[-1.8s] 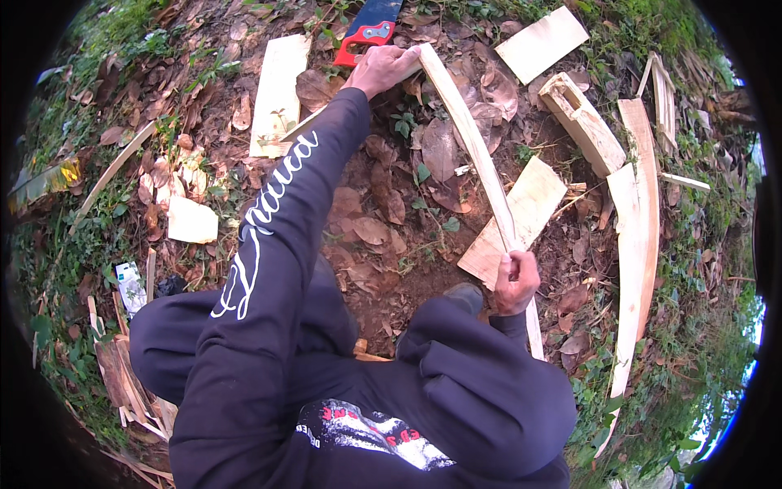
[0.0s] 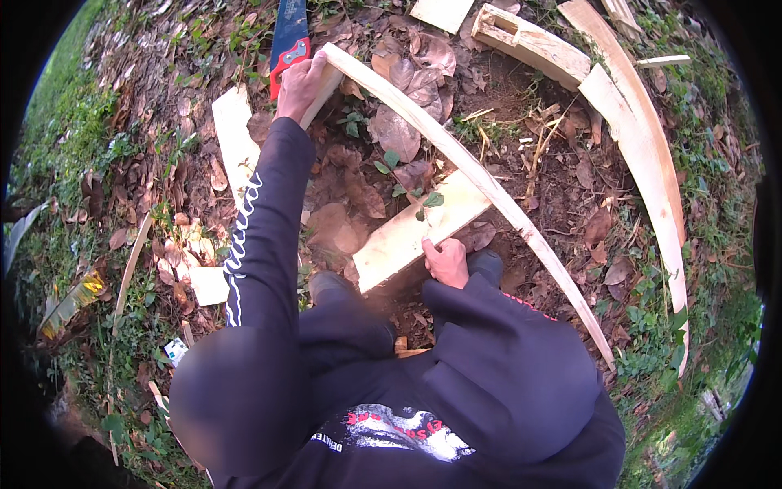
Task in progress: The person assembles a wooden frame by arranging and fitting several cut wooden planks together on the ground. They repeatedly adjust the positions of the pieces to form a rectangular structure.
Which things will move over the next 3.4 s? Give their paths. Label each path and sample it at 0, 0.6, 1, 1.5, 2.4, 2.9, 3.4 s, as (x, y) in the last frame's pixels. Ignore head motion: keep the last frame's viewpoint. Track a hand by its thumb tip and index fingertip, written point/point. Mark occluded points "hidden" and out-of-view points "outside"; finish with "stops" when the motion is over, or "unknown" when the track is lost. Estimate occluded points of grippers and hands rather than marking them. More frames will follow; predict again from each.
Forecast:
long narrow wooden strip: (491, 187) (485, 188) (490, 190) (505, 180) (495, 156) (475, 132) (478, 135)
short wide pale plank: (313, 104) (309, 106) (309, 107) (321, 103) (326, 66) (348, 43) (359, 42)
short tan plank: (422, 232) (390, 222) (414, 224) stops
left hand: (323, 53)/(316, 73) (317, 54)/(311, 71) (317, 55)/(311, 72) (333, 59)/(327, 72) (354, 35)/(336, 25) (384, 20)/(376, 9) (372, 26)/(369, 15)
right hand: (424, 240)/(429, 264) (384, 227)/(388, 246) (511, 233)/(528, 226) (516, 225)/(532, 223) (503, 219)/(518, 223) (495, 233)/(512, 240) (494, 233)/(511, 241)

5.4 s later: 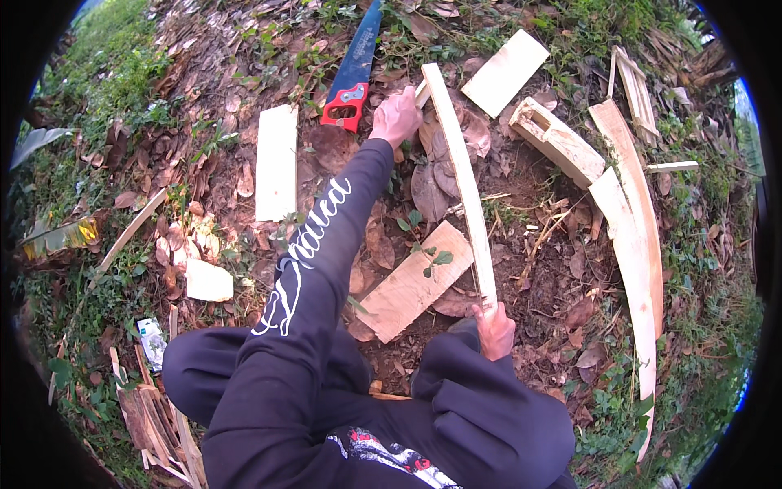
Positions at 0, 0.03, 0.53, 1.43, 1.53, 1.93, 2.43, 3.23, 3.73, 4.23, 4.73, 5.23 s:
long narrow wooden strip: (475, 218) (475, 218) (473, 217) (473, 222) (474, 222) (481, 220) (482, 217) (495, 222) (509, 218) (505, 217) (513, 212) (512, 212)
short wide pale plank: (409, 108) (410, 108) (409, 107) (382, 138) stops
short tan plank: (415, 281) (415, 281) (415, 281) (415, 281) (415, 281) (425, 259) (428, 254) (433, 251) (437, 251) (438, 241) (454, 232) (454, 233)
left hand: (412, 106)/(409, 98) (412, 106)/(409, 98) (410, 105)/(405, 97) (404, 292)/(392, 266) (404, 293)/(396, 268) (415, 276)/(418, 257) (423, 270)/(423, 250) (422, 272)/(430, 240) (428, 273)/(432, 241) (431, 261)/(436, 233) (458, 244)/(457, 217) (459, 244)/(453, 217)
right hand: (475, 307)/(490, 313) (475, 307)/(490, 313) (475, 307)/(490, 314) (474, 305)/(489, 312) (475, 306)/(490, 313) (479, 307)/(495, 313) (481, 307)/(496, 313) (538, 303)/(547, 294) (534, 303)/(545, 292) (515, 310)/(526, 305) (514, 299)/(528, 300) (499, 188)/(521, 175)

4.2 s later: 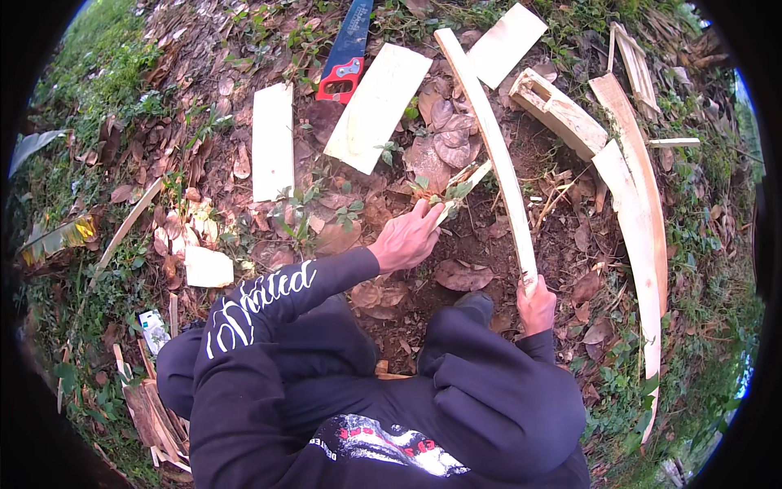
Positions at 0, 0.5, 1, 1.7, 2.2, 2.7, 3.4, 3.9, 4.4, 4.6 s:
long narrow wooden strip: (510, 189) (518, 184) (518, 183) (507, 153) stops
short wide pale plank: (378, 108) (378, 108) (378, 108) (389, 100) (410, 86) (425, 86) (424, 88) (418, 85) (424, 78) (433, 82)
short tan plank: (442, 213) (459, 203) (459, 205) (456, 213) stops
left hand: (436, 234)/(441, 205) (463, 216)/(461, 188) (464, 215)/(457, 189) (375, 122)/(349, 103) (367, 108)/(360, 101) (396, 109)/(389, 104) (394, 118)/(391, 102) (393, 112)/(384, 98) (413, 94)/(395, 77) (427, 87)/(424, 54)
right hand: (522, 285)/(533, 279) (521, 273)/(535, 274) (504, 158)/(526, 146) (497, 150)/(510, 150) stops

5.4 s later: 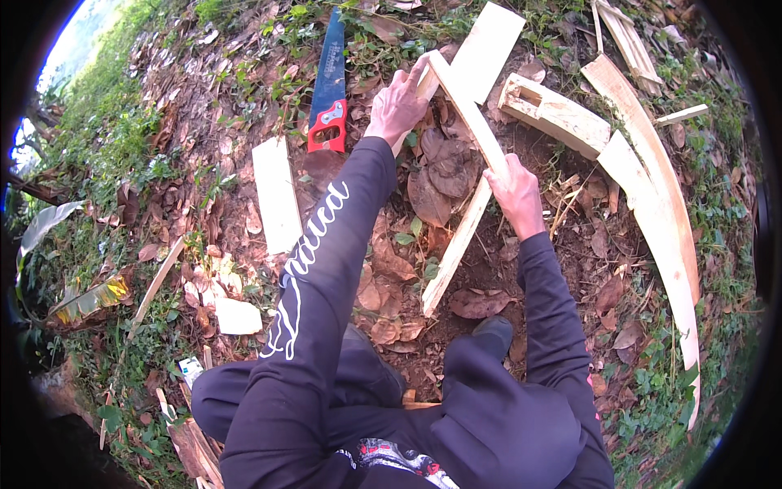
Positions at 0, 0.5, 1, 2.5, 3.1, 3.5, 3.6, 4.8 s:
long narrow wooden strip: (501, 169) (504, 167) (512, 186) (516, 185) (515, 180) (511, 189) (513, 198) (530, 213)
short wide pale plank: (415, 104) (417, 106) (411, 112) (411, 120) (385, 128) stops
short narrow pale plank: (277, 194) (277, 194) (277, 194) (277, 194) (289, 187) (283, 192) (277, 189) (494, 325)
left hand: (421, 97)/(425, 55) (423, 97)/(425, 64) (421, 97)/(422, 64) (424, 94)/(417, 66) (292, 206)/(282, 205) (283, 210)/(283, 204) (273, 206)/(274, 199) (463, 351)/(465, 342)
right hand: (490, 173)/(505, 171) (496, 168)/(504, 167) (502, 170)/(502, 157) (502, 170)/(501, 163) (500, 165)/(500, 161) (490, 162)/(493, 160) (486, 160)/(488, 158) (490, 154)/(490, 150)

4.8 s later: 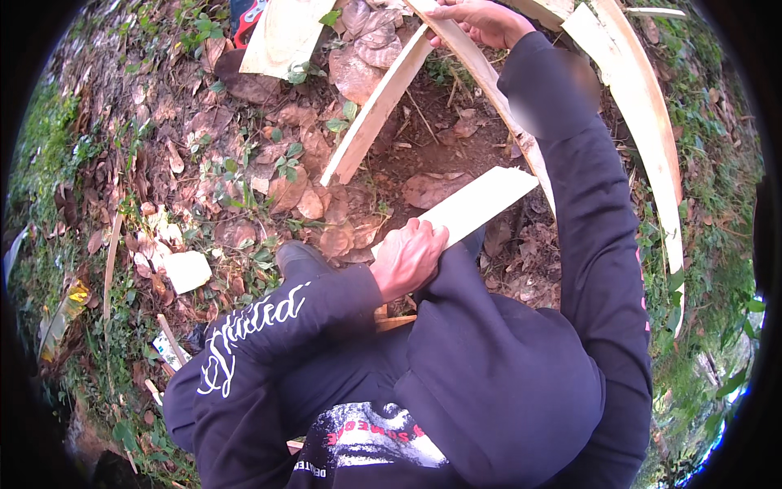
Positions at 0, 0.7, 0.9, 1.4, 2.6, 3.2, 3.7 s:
long narrow wooden strip: (486, 79) (470, 60) (470, 59) (477, 71) (538, 163) (552, 118) (538, 126)
short narrow pale plank: (462, 213) (470, 209) (470, 209) (465, 222) (444, 199) (527, 262) (532, 267)
left hand: (429, 250)/(431, 239) (441, 251)/(435, 230) (450, 239)/(435, 216) (466, 182)/(448, 145) (483, 119)/(511, 102) (528, 103)/(545, 86) (512, 108)/(539, 94)
right hand: (427, 16)/(428, 15) (416, 8)/(420, 16) (414, 8)/(420, 17) (444, 22)/(453, 10) (455, 208)/(474, 213) (524, 272)/(547, 269) (533, 271)/(550, 272)

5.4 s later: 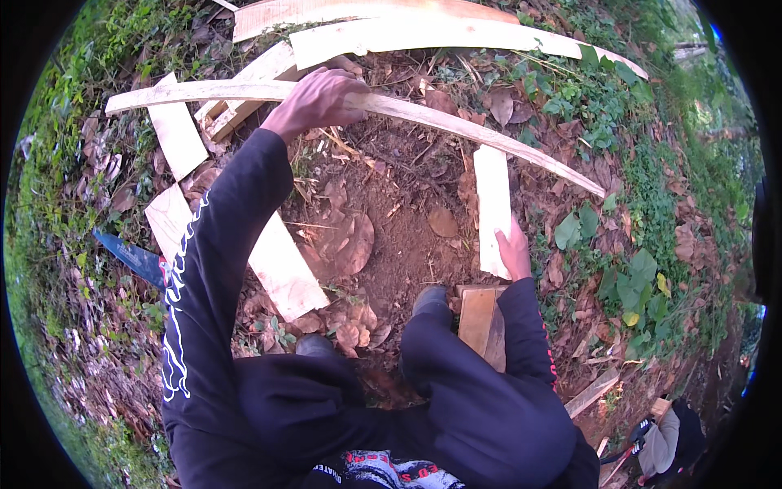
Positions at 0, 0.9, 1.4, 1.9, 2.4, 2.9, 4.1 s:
long narrow wooden strip: (367, 101) (374, 110) (373, 105) (375, 102) (406, 115) (369, 102) (362, 91)
short tan plank: (281, 263) (281, 263) (281, 263) (281, 263) (281, 263) (281, 263) (346, 194)
short narrow pale plank: (494, 210) (494, 215) (494, 214) (494, 215) (488, 229) stops
left hand: (358, 111)/(365, 87) (360, 117)/(368, 95) (376, 115)/(372, 94) (379, 117)/(372, 91) (375, 116)/(370, 90) (337, 111)/(325, 90) (359, 201)/(346, 188)
right hand: (499, 229)/(505, 213) (499, 231)/(507, 218) (497, 230)/(509, 216) (500, 225)/(513, 213) (439, 133)/(455, 90) (428, 131)/(428, 110) (438, 128)/(437, 107)

